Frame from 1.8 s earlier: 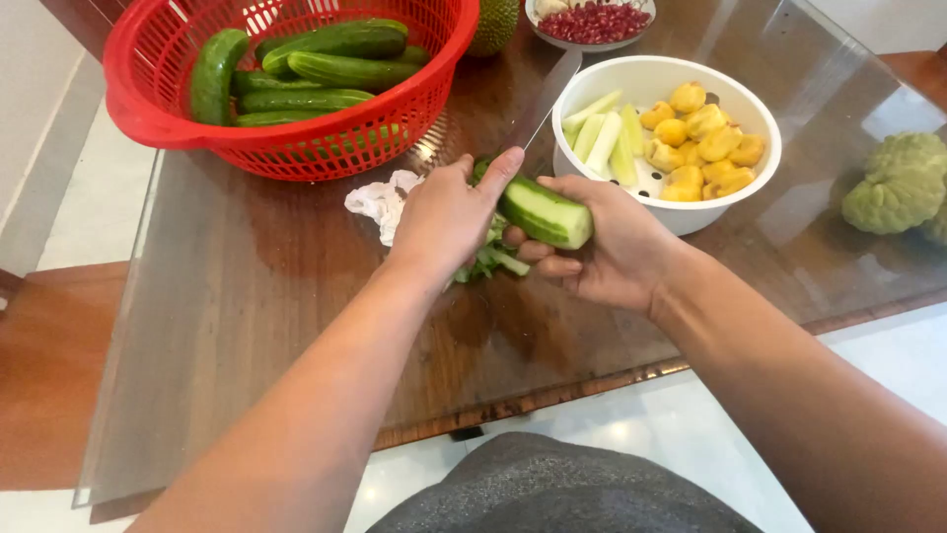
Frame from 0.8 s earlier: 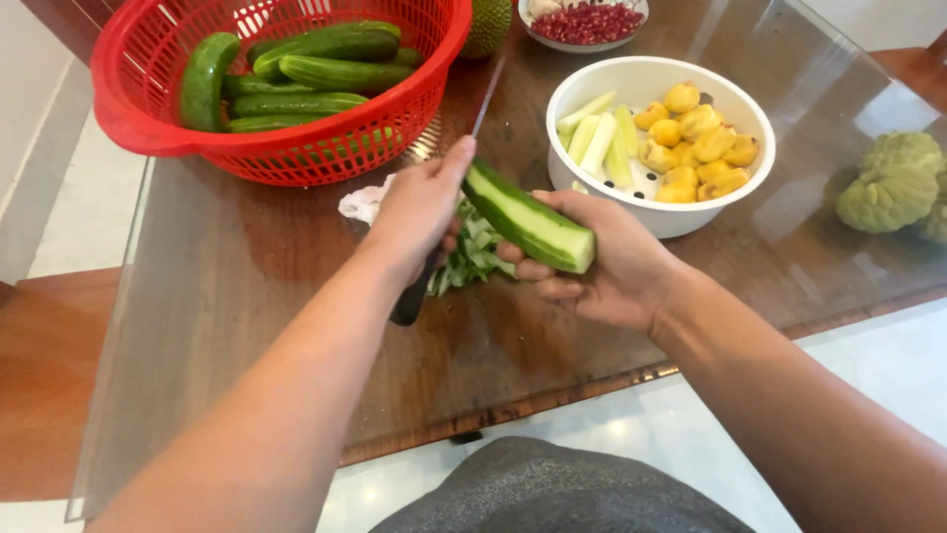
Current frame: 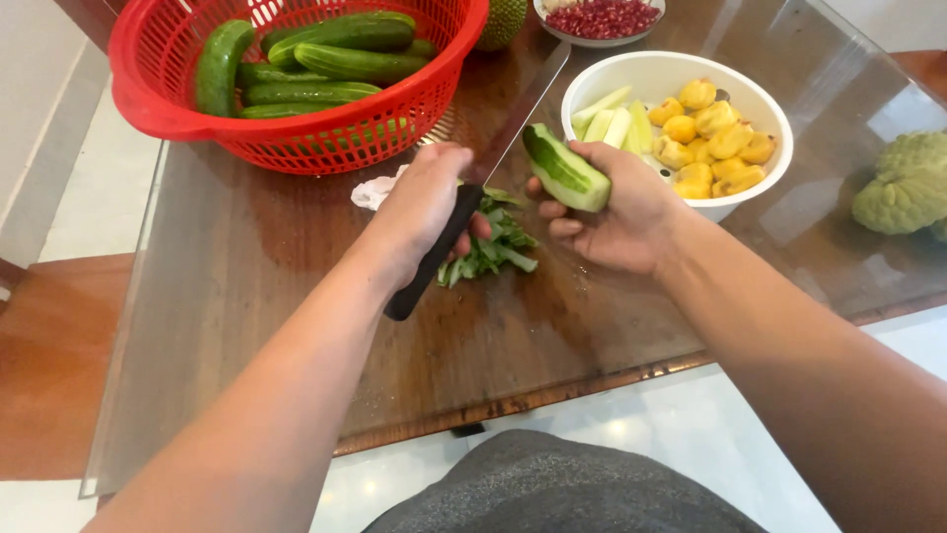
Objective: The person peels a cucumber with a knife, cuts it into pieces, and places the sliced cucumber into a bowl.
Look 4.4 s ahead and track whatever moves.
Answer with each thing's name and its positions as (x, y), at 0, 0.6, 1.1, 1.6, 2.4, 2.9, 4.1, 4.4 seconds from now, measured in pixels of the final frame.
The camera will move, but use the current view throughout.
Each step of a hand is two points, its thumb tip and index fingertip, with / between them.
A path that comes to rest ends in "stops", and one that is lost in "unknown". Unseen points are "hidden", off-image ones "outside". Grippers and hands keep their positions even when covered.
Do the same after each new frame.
black-handled kitchen knife: (484, 169) (559, 141) (563, 143) (564, 133) (576, 137) (566, 129) (572, 161) (552, 149)
partly peeled cucumber: (564, 169) (547, 122) (548, 117) (542, 127) (555, 126) (544, 125) (555, 135) (548, 135)
left hand: (462, 148)/(472, 153) (581, 150)/(530, 116) (576, 158)/(528, 131) (577, 144)/(530, 137) (585, 152)/(546, 132) (583, 140)/(525, 122) (567, 190)/(534, 168) (569, 165)/(520, 133)
right hand: (570, 145)/(545, 160) (564, 99)/(533, 122) (564, 101)/(531, 120) (561, 120)/(544, 128) (573, 102)/(541, 121) (565, 104)/(545, 118) (581, 117)/(550, 130) (572, 134)/(550, 144)

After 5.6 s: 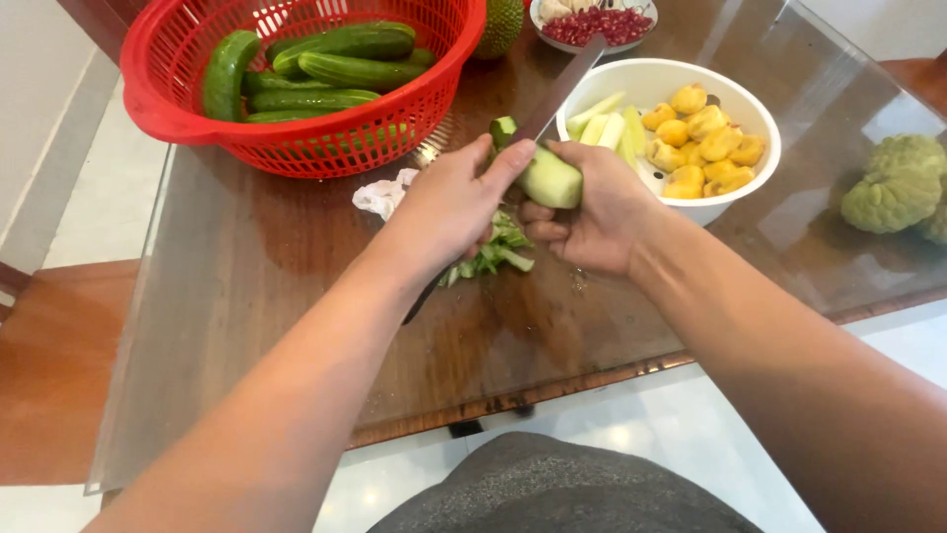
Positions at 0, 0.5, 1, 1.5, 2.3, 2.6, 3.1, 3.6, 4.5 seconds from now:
black-handled kitchen knife: (522, 139) (567, 163) (554, 148) (491, 162) (570, 141) (576, 144) (570, 152) (509, 167) (484, 182)
partly peeled cucumber: (540, 169) (552, 144) (541, 158) (559, 155) (556, 129) (558, 138) (554, 145) (558, 166) (570, 143)
left hand: (531, 147)/(486, 134) (578, 178)/(535, 148) (572, 155)/(527, 137) (494, 135)/(502, 185) (580, 152)/(552, 125) (580, 157)/(555, 130) (574, 167)/(552, 141) (501, 130)/(523, 190) (479, 164)/(472, 149)
right hand: (549, 147)/(532, 165) (582, 130)/(557, 149) (566, 154)/(541, 160) (574, 138)/(543, 153) (575, 116)/(559, 137) (568, 118)/(558, 147) (573, 145)/(556, 154) (567, 157)/(546, 160) (587, 126)/(553, 142)

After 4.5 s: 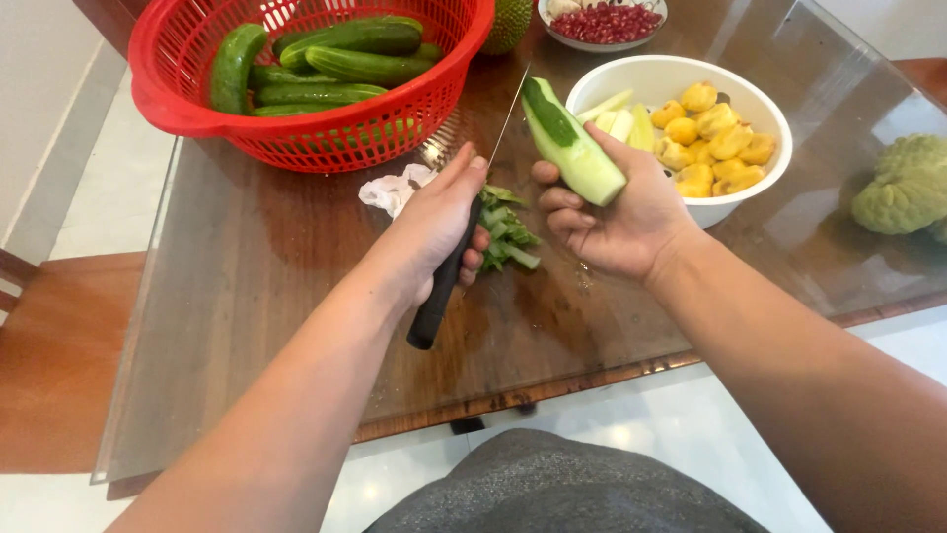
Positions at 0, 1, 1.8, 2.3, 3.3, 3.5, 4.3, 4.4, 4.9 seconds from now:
black-handled kitchen knife: (484, 181) (585, 154) (573, 160) (561, 150) (504, 171) (514, 188) (517, 194) (515, 191) (511, 181)
partly peeled cucumber: (570, 142) (563, 135) (553, 147) (550, 147) (567, 159) (557, 173) (562, 176) (559, 177) (559, 158)
left hand: (478, 163)/(472, 148) (577, 170)/(547, 131) (579, 173)/(545, 136) (561, 164)/(545, 138) (491, 174)/(446, 144) (495, 185)/(453, 155) (452, 191)/(462, 182) (449, 206)/(455, 200) (547, 195)/(478, 163)
right hand: (586, 125)/(553, 141) (585, 123)/(565, 140) (570, 133)/(552, 146) (568, 149)/(551, 150) (606, 112)/(548, 152) (554, 123)/(536, 157) (553, 146)/(533, 162) (551, 144)/(538, 159) (593, 102)/(537, 148)

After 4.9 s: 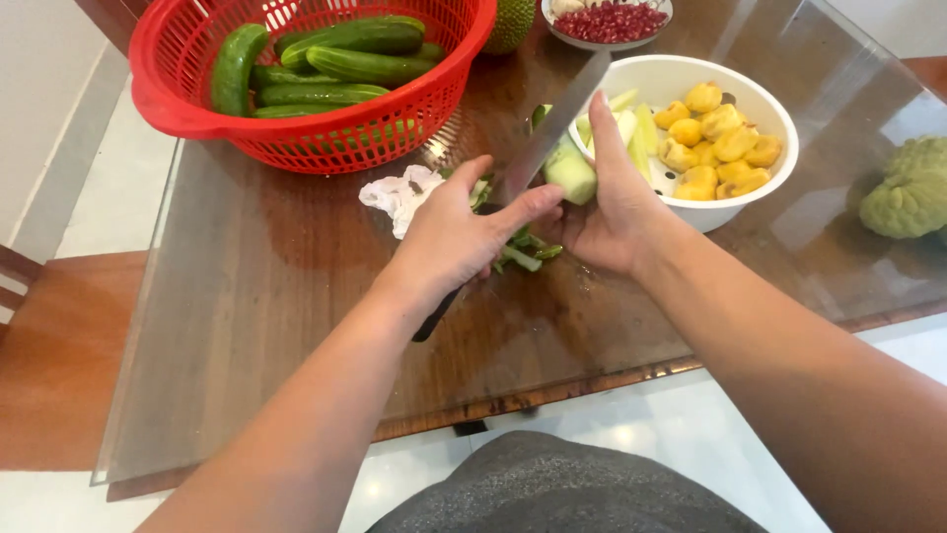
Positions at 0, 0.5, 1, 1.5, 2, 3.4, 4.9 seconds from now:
black-handled kitchen knife: (515, 181) (556, 160) (560, 161) (552, 150) (500, 133) (536, 151) (535, 149)
partly peeled cucumber: (564, 158) (559, 151) (557, 147) (557, 168) (554, 177) (555, 195) (561, 191)
left hand: (552, 196)/(483, 162) (587, 169)/(537, 130) (578, 174)/(532, 142) (562, 164)/(517, 139) (510, 132)/(473, 134) (552, 156)/(498, 139) (552, 155)/(497, 134)
right hand: (598, 102)/(541, 148) (578, 136)/(552, 145) (585, 138)/(550, 143) (578, 156)/(546, 159) (562, 152)/(534, 175) (560, 170)/(542, 187) (564, 157)/(542, 179)

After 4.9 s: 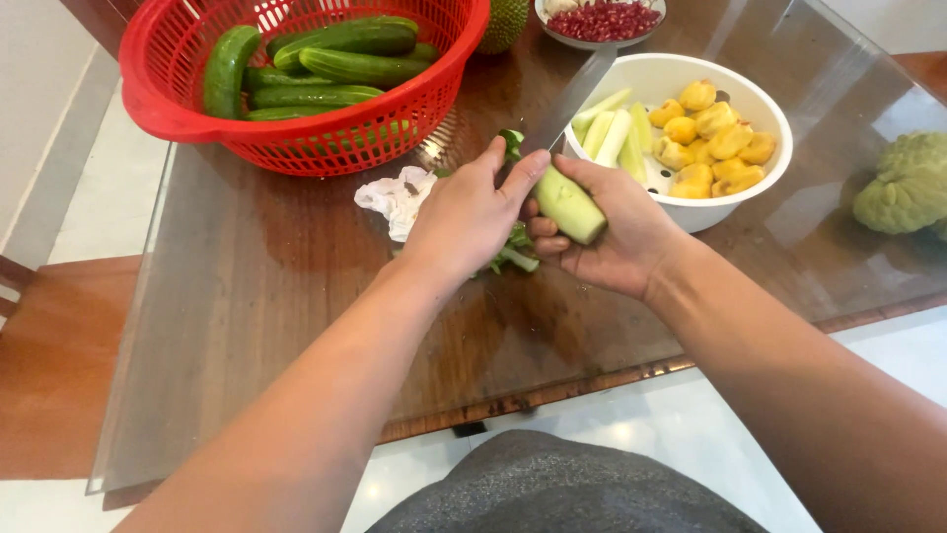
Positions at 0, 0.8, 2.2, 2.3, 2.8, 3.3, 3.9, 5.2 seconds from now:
black-handled kitchen knife: (530, 150) (463, 144) (514, 143) (514, 141) (468, 182) (474, 173) (493, 142) (536, 133)
partly peeled cucumber: (556, 191) (535, 223) (558, 215) (561, 213) (566, 189) (573, 183) (556, 175) (533, 147)
left hand: (547, 155)/(492, 135) (462, 135)/(461, 193) (524, 137)/(519, 175) (523, 138)/(515, 172) (459, 175)/(469, 202) (444, 160)/(467, 187) (496, 138)/(508, 168) (549, 138)/(505, 128)
right hand: (558, 158)/(537, 180) (547, 201)/(515, 217) (564, 182)/(528, 207) (567, 184)/(530, 209) (585, 166)/(550, 179) (576, 150)/(551, 183) (575, 149)/(545, 172) (543, 128)/(534, 130)

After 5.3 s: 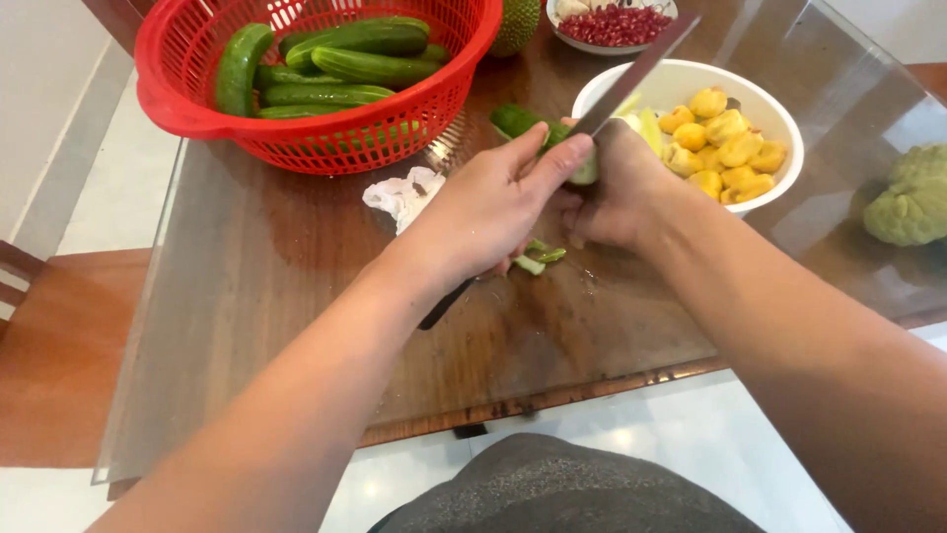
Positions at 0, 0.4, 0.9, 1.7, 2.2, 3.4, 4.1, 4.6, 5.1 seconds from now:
black-handled kitchen knife: (573, 136) (602, 157) (572, 137) (583, 155) (525, 137) (564, 159) (556, 155) (560, 154) (535, 147)
partly peeled cucumber: (547, 141) (550, 141) (550, 150) (550, 146) (551, 170) (556, 178) (556, 196) (569, 181) (576, 184)
left hand: (579, 151)/(535, 133) (605, 171)/(549, 129) (605, 136)/(539, 97) (595, 169)/(537, 136) (536, 142)/(493, 126) (580, 167)/(524, 147) (571, 161)/(509, 157) (566, 166)/(519, 153) (529, 152)/(485, 146)
right hand: (572, 121)/(561, 139) (574, 120)/(567, 135) (587, 139)/(565, 148) (578, 130)/(565, 144) (565, 157)/(546, 171) (569, 161)/(555, 170) (564, 174)/(547, 189) (584, 158)/(560, 178) (597, 154)/(563, 185)

